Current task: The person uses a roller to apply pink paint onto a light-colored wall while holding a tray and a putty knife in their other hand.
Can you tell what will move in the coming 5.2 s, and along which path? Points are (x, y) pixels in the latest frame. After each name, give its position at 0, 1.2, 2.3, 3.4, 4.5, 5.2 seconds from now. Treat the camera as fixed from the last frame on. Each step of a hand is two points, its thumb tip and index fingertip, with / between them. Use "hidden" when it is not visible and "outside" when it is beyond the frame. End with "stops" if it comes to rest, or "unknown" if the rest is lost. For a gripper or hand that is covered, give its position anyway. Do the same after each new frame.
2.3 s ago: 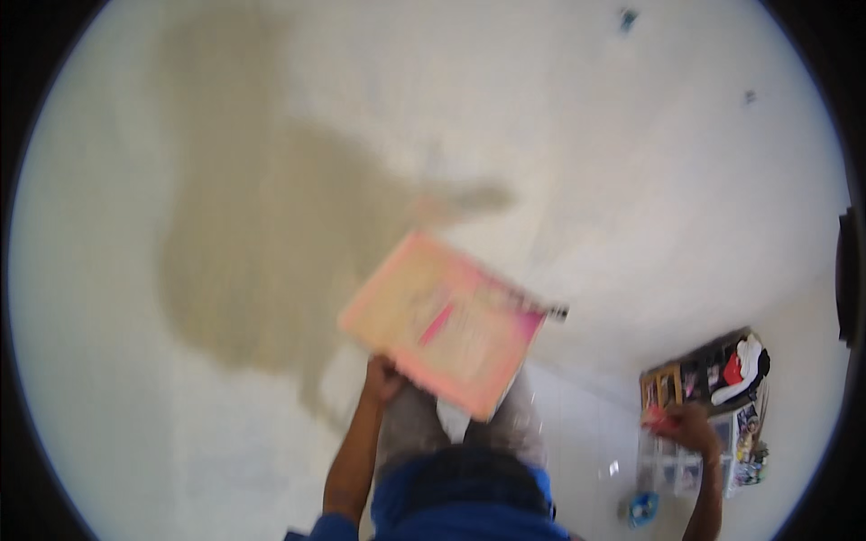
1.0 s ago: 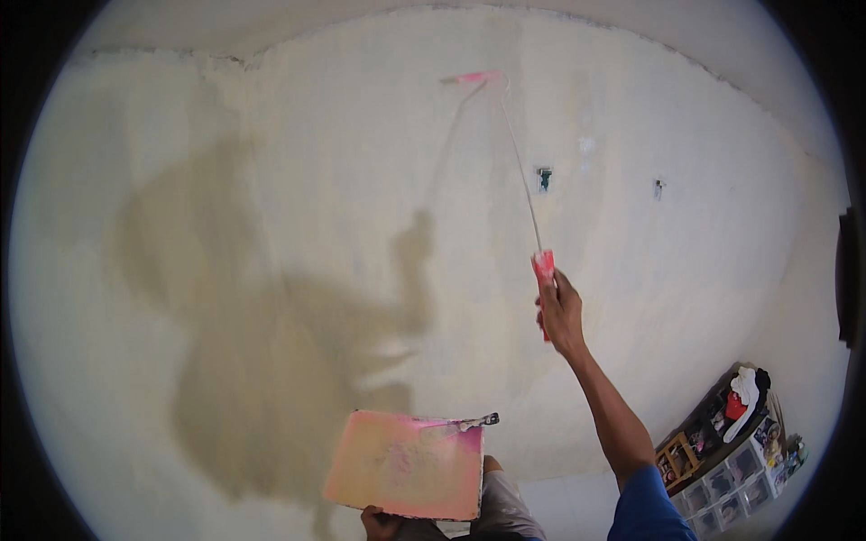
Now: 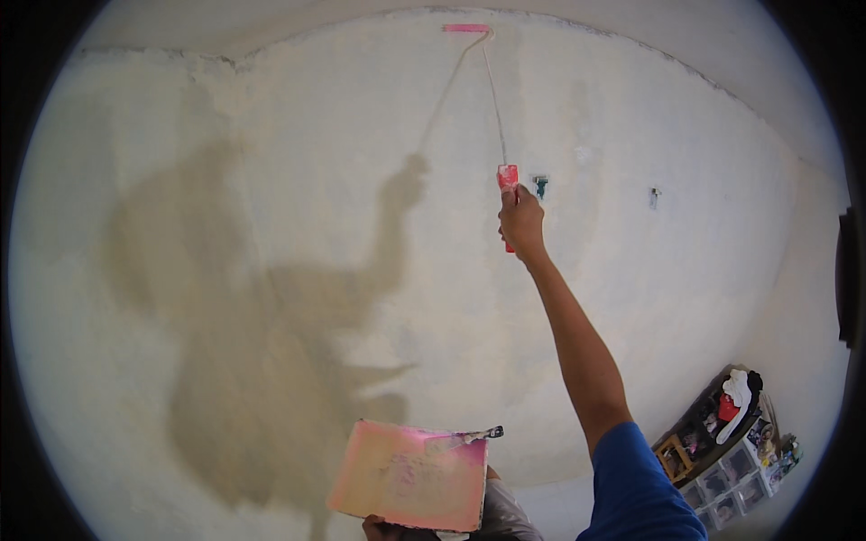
long-handled pink paint roller: (498, 124) (509, 161) (472, 141) (502, 443) (503, 475) (528, 476)
pink paint tray with putty knife: (411, 475) (412, 475) (410, 476) (420, 470) (423, 468) (426, 461)
left hand: (380, 518)/(383, 512) (374, 517)/(384, 503) (375, 517)/(383, 502) (391, 503)/(399, 488) (384, 494)/(394, 481) (389, 490)/(396, 479)
right hand: (506, 192)/(505, 201) (514, 234)/(515, 237) (472, 215)/(483, 209) (608, 478)/(612, 471) (620, 486)/(617, 471) (648, 482)/(648, 469)

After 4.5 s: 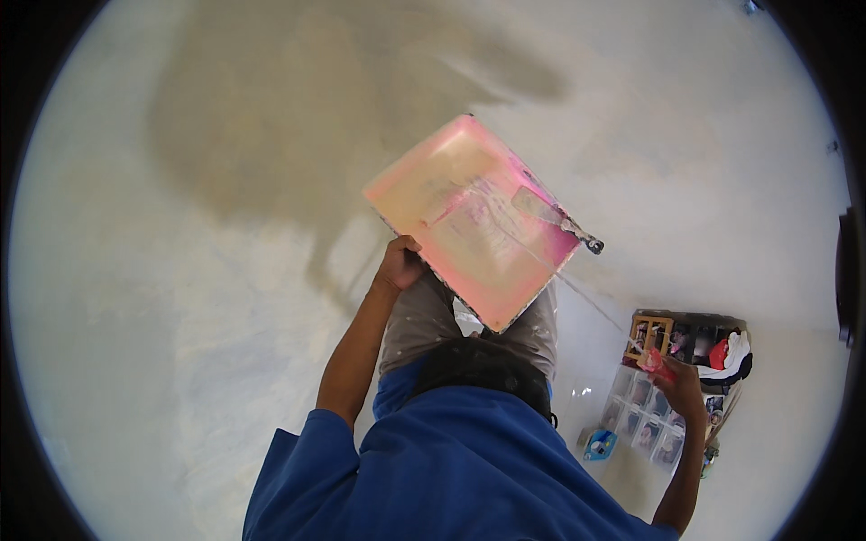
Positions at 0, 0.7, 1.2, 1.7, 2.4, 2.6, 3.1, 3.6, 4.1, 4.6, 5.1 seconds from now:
long-handled pink paint roller: (558, 275) (580, 290) (612, 240) (665, 87) (686, 18) (666, 71) (678, 44) outside (602, 126) (583, 116) (595, 123)
pink paint tray with putty knife: (472, 223) (480, 215) (473, 214) (446, 216) (438, 216) (427, 214) (396, 227) stops
left hand: (414, 245)/(431, 227) (422, 240)/(435, 226) (409, 245)/(422, 231) (390, 265)/(406, 242) (384, 272)/(396, 248) (371, 275)/(378, 260) (351, 293)/(353, 280) (359, 318)/(361, 306) (355, 309)/(357, 292) (344, 321)/(347, 303) (350, 311)/(352, 294)
right hand: (653, 382)/(659, 361) (670, 401)/(678, 384) (631, 376)/(637, 377) (627, 217)/(623, 224) (647, 122)/(643, 135) (627, 181)/(623, 189) (634, 134)/(629, 138) (683, 69)/(676, 77) (560, 211)/(562, 214) (535, 205)/(537, 207) (549, 211)/(553, 213)

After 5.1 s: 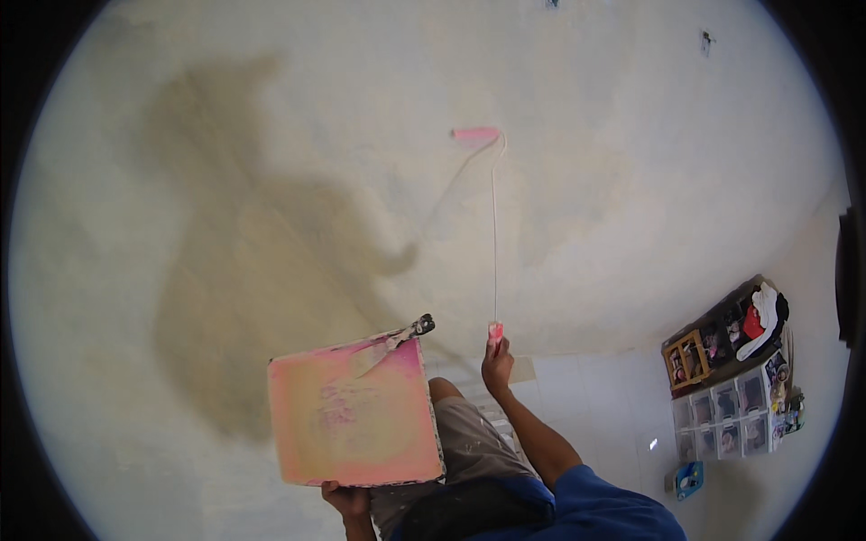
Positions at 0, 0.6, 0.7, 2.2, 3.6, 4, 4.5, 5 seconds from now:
long-handled pink paint roller: (495, 237) (515, 264) (517, 264) (501, 319) (424, 28) outside (436, 69) (499, 251)
left hand: (336, 484)/(334, 471) (339, 491)/(337, 472) (338, 488)/(337, 468) (335, 480)/(332, 471) (337, 470)/(338, 447) (335, 470)/(335, 449) (335, 473)/(336, 452) (325, 465)/(328, 447)
right hand: (489, 340)/(497, 339) (510, 360)/(516, 359) (511, 361)/(517, 360) (494, 367)/(491, 379) (427, 147)/(435, 159) outside/(402, 2) (442, 196)/(453, 204) (516, 355)/(528, 357)

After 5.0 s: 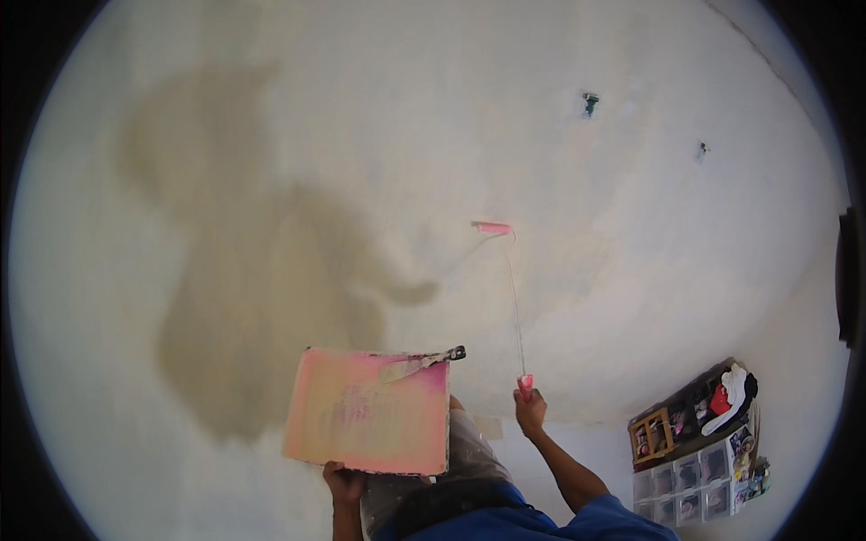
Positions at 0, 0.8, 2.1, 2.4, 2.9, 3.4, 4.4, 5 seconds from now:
long-handled pink paint roller: (517, 306) (483, 343) (452, 389) (487, 403) (471, 400) (483, 398) (481, 405) (501, 124)
pink paint tray with putty knife: (369, 411) (370, 387) (368, 386) (369, 387) (372, 384) (374, 383) (373, 381) (368, 387)
left hand: (340, 462)/(344, 446) (337, 419)/(340, 414) (336, 416)/(346, 398) (337, 415)/(343, 401) (335, 418)/(343, 402) (339, 417)/(345, 404) (333, 422)/(338, 412) (338, 444)/(343, 423)
right hand: (518, 389)/(526, 393) (573, 425)/(580, 418) (558, 410)/(565, 396) (597, 428)/(602, 414) (582, 430)/(588, 414) (586, 431)/(591, 418) (571, 458)/(582, 451) (533, 251)/(525, 251)

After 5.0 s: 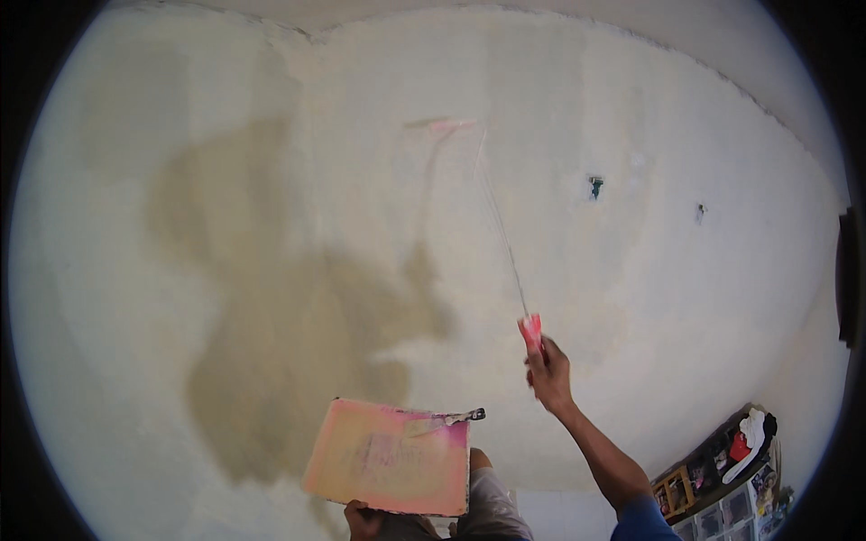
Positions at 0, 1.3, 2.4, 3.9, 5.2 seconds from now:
long-handled pink paint roller: (506, 237) (476, 104) (462, 269) (521, 202) (474, 375)
pink paint tray with putty knife: (390, 457) (377, 478) (380, 475) (381, 489) (381, 495)
left hand: (358, 504)/(365, 487) (348, 532)/(350, 527) (349, 524)/(356, 503) outside/(358, 532) outside
right hand: (533, 344)/(528, 343) (455, 203)/(465, 207) (439, 362)/(449, 357) (505, 286)/(511, 286) (453, 454)/(463, 456)

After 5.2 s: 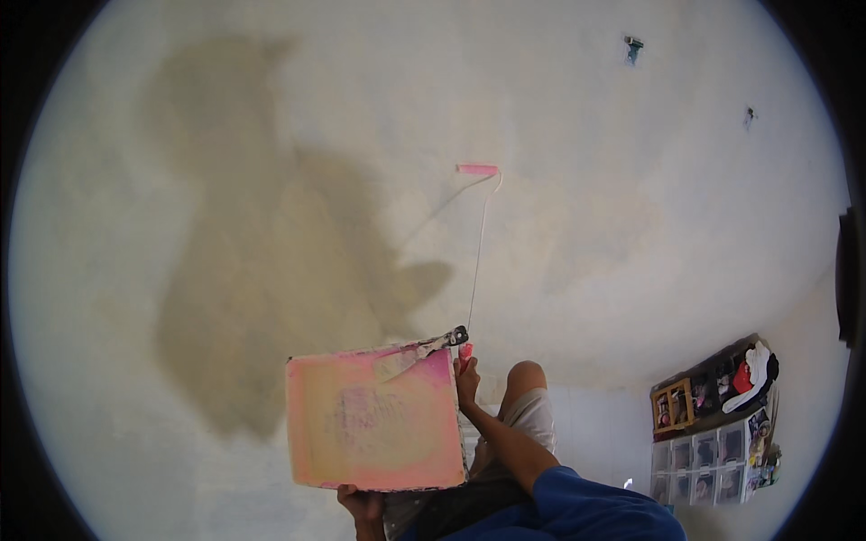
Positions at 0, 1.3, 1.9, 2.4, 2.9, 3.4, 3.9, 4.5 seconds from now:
long-handled pink paint roller: (478, 260) (503, 236) (476, 276) (470, 264) (451, 165) (473, 193) (478, 215) (475, 276)
left hand: (353, 486)/(351, 480) (354, 476)/(352, 470) (355, 478)/(354, 473) (358, 474)/(356, 471) (358, 476)/(356, 470) (360, 471)/(358, 467) (357, 471)/(355, 467) (358, 467)/(356, 458)
right hand: (456, 358)/(468, 359) (484, 332)/(494, 336) (453, 361)/(461, 364) (457, 360)/(466, 365) (440, 266)/(448, 270) (457, 289)/(464, 294) (462, 313)/(469, 311) (464, 363)/(468, 370)

